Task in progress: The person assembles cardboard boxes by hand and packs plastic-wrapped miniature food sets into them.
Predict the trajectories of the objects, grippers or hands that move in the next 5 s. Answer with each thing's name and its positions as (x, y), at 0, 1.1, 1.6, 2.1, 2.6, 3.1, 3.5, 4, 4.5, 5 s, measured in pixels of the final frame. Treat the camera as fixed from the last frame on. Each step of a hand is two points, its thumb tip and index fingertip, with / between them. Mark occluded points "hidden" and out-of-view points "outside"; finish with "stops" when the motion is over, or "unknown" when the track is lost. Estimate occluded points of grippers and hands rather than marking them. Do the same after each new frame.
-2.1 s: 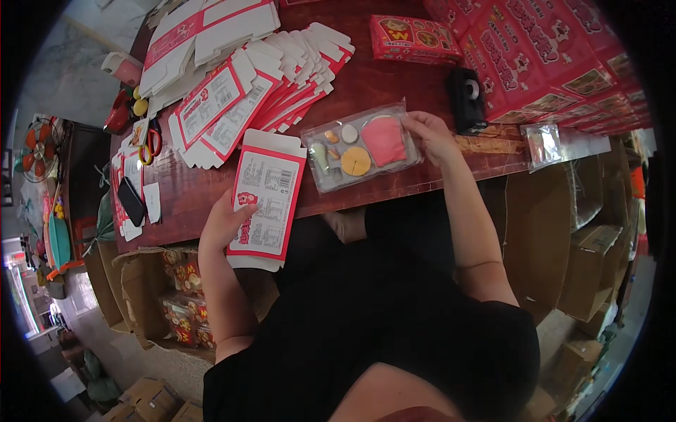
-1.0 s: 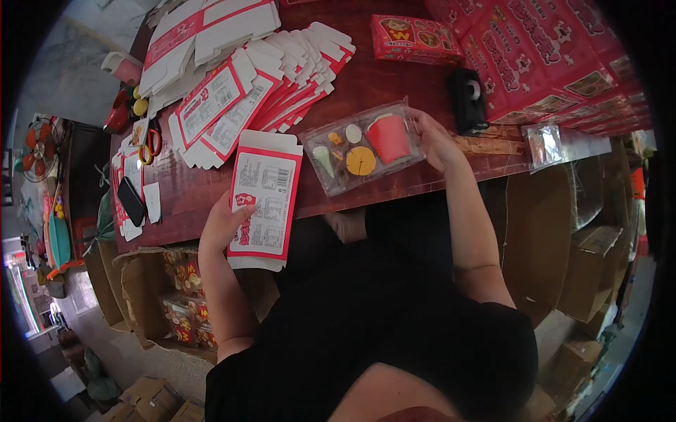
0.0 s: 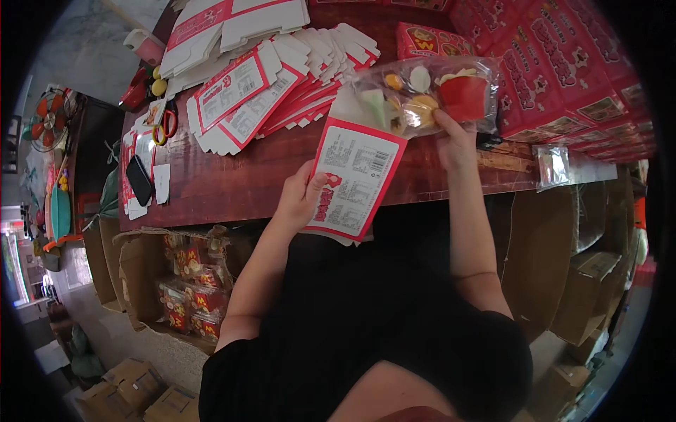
red and white cardboard box: (352, 179) (353, 183) (350, 191) (342, 195) (366, 145) (359, 196) (359, 211) (360, 209) (346, 199) (319, 186)
left hand: (328, 174)/(328, 164) (335, 146)/(327, 127) (329, 136)/(317, 126) (325, 153)/(324, 145) (300, 149)/(279, 138) (346, 178)/(325, 145) (324, 165)/(309, 156) (342, 150)/(333, 142) (298, 149)/(301, 148) (263, 135)/(276, 138)
right hand: (437, 113)/(450, 94) (369, 134)/(368, 123) (364, 135)/(365, 131) (367, 135)/(358, 130) (392, 188)/(388, 152) (379, 156)/(390, 122) (386, 157)/(386, 147) (376, 148)/(380, 139) (449, 136)/(440, 119) (498, 133)/(496, 132)

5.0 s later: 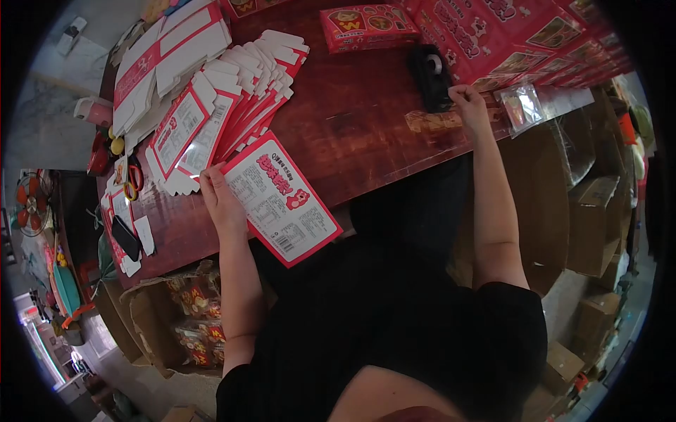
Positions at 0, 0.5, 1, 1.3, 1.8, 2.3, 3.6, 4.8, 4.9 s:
red and white cardboard box: (277, 200) (280, 198) (292, 219) (295, 211) (283, 159) (268, 139) (292, 140) (364, 14) (367, 15)
left hand: (209, 170)/(223, 167) (224, 159)/(235, 158) (293, 147)/(294, 149) (288, 142)/(290, 147) (212, 148)/(217, 139) (209, 164)/(213, 152) (232, 161)/(244, 148) (156, 251)/(159, 241) (156, 273)/(157, 265)
right hand: (450, 91)/(449, 90) (431, 110)/(428, 109) (312, 168)/(283, 133) (309, 152)/(301, 123) (457, 82)/(456, 79) (463, 90)/(463, 90) (355, 121)/(349, 102) (386, 18)/(385, 17) (392, 20)/(391, 19)

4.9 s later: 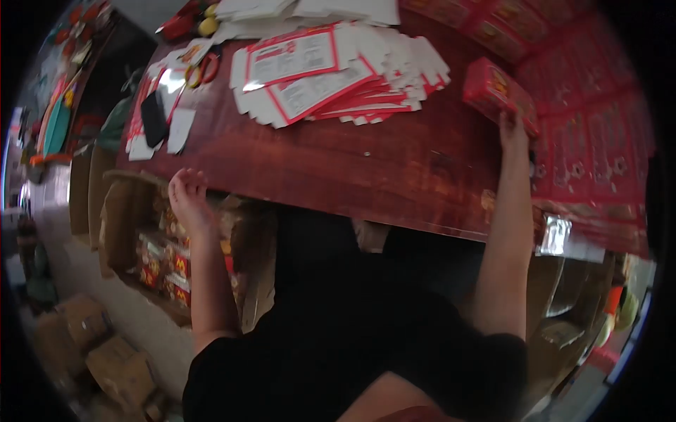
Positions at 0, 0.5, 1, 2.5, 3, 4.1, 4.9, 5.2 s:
stack of wrapped food sets: hidden (235, 215) (235, 215) (237, 214) (234, 210) (169, 221) (494, 143) (488, 132)
plastic-wrapped miniature food set: hidden hidden hidden hidden hidden hidden (473, 175) (468, 162)
left hand: (176, 178)/(181, 171) (174, 236)/(177, 235) (237, 247)/(216, 233) (231, 219)/(254, 214) (233, 210)/(250, 206) (150, 228)/(156, 176) (462, 161)/(517, 125) (423, 91)/(428, 62)
right hand: (518, 110)/(516, 107) (344, 175)/(341, 160) (325, 181)/(319, 173) (327, 180)/(326, 175) (327, 179)/(327, 175) (353, 183)/(351, 167) (474, 187)/(524, 178) (471, 182)/(517, 173)

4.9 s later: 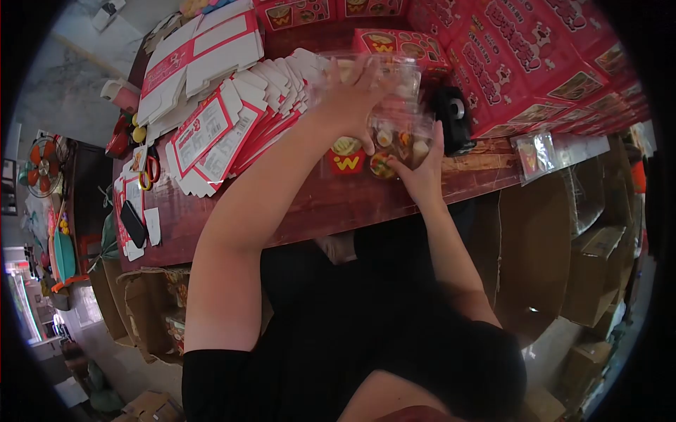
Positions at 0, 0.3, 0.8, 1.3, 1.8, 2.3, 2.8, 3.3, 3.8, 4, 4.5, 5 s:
stack of wrapped food sets: (372, 111) (366, 103) (358, 95) stops
red and white cardboard box: (201, 131) (201, 131) (208, 132) (240, 202) (299, 256) (285, 242) (273, 231) (269, 234) (302, 239) (303, 240) (251, 216) (241, 212)
plastic-wrapped miniature food set: hidden hidden hidden hidden hidden (372, 127) (372, 127) (371, 165) (360, 160) (354, 153) hidden hidden
plastic-wrapped miniature food set: (377, 152) (372, 141) (370, 144) (370, 144) (370, 144) (367, 149) (364, 178) (386, 174) (410, 170) (410, 170) (378, 178) (369, 169)
left hand: (366, 143)/(397, 76) (287, 108)/(272, 84) (208, 148)/(197, 113) (223, 202)/(216, 188) (290, 246)/(296, 243) (278, 248)/(268, 219) (263, 232)/(252, 213) (257, 238)/(247, 215) (288, 234)/(282, 215) (284, 236)/(277, 214) (230, 193)/(223, 174) (220, 151)/(201, 127)
right hand: (391, 161)/(440, 122) (390, 157)/(435, 120) (397, 159)/(432, 131) (325, 190)/(339, 156) (310, 253)/(312, 242) (370, 155)/(373, 145) (377, 185)/(381, 145) (396, 178)/(400, 158) (363, 177)/(364, 151) (396, 135)/(394, 116) (349, 199)/(343, 183) (323, 243)/(316, 232)

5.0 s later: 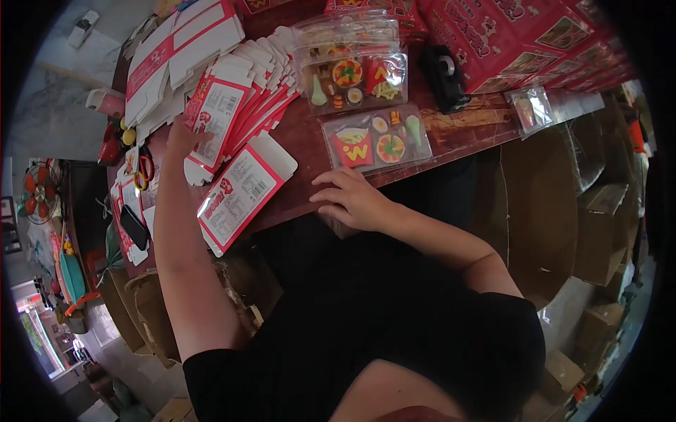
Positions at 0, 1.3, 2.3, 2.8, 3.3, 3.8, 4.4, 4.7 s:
red and white cardboard box: (214, 121) (323, 206) (248, 183) (323, 192) (309, 204) (237, 188) (230, 186) (230, 186)
plastic-wrapped miniature food set: (376, 140) (376, 140) (376, 148) (424, 97) (362, 109) hidden hidden hidden
left hand: (211, 137)/(189, 118) (303, 206)/(312, 201) (238, 192)/(227, 179) (298, 212)/(286, 186) (283, 222)/(274, 198) (217, 183)/(207, 162) (179, 120)/(166, 116) (179, 148)/(172, 138)
right hand: (326, 211)/(318, 200) (340, 181)/(350, 170) (380, 185)/(369, 148) (416, 114)/(427, 91) (427, 78)/(416, 59) (336, 147)/(326, 130) (347, 161)/(342, 149) (332, 168)/(336, 134)

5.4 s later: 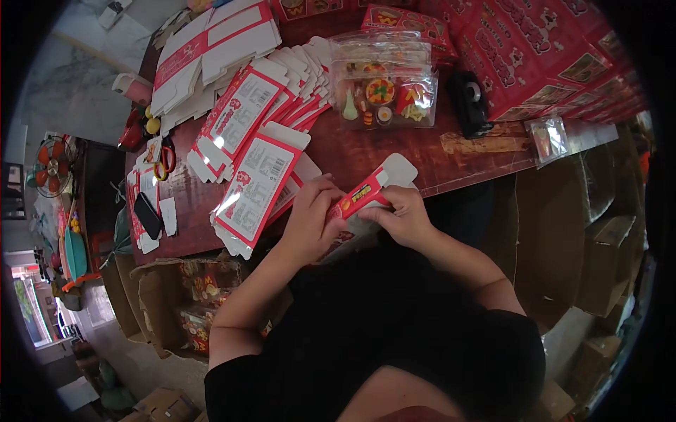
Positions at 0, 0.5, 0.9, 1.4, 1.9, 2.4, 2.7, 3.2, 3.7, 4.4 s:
red and white cardboard box: (354, 211) (321, 199) (329, 199) (340, 205) (300, 203) (169, 187) (175, 185) stops
red and white cardboard box: (242, 111) (242, 111) (242, 111) (242, 111) (242, 111) (242, 111) (244, 107) (209, 101) (352, 213) (342, 194)
plastic-wrapped miniature food set: (386, 99) (388, 101) (460, 100) (419, 121) hidden hidden hidden hidden hidden hidden
left hand: (352, 218)/(342, 194) (305, 215)/(296, 200) (312, 217)/(301, 199) (323, 216)/(315, 199) (302, 217)/(290, 192) (158, 171)/(143, 171) (245, 126)/(220, 98) (190, 97)/(185, 91) (334, 223)/(337, 219) (319, 218)/(307, 190)
right hand: (364, 212)/(363, 203) (385, 105)/(402, 81) (472, 113)/(491, 100) (418, 149)/(423, 125) (385, 163)/(369, 144) (398, 146)/(381, 137) (370, 171)/(362, 160) (362, 180)/(356, 157) (368, 216)/(370, 198) (389, 91)/(394, 67)

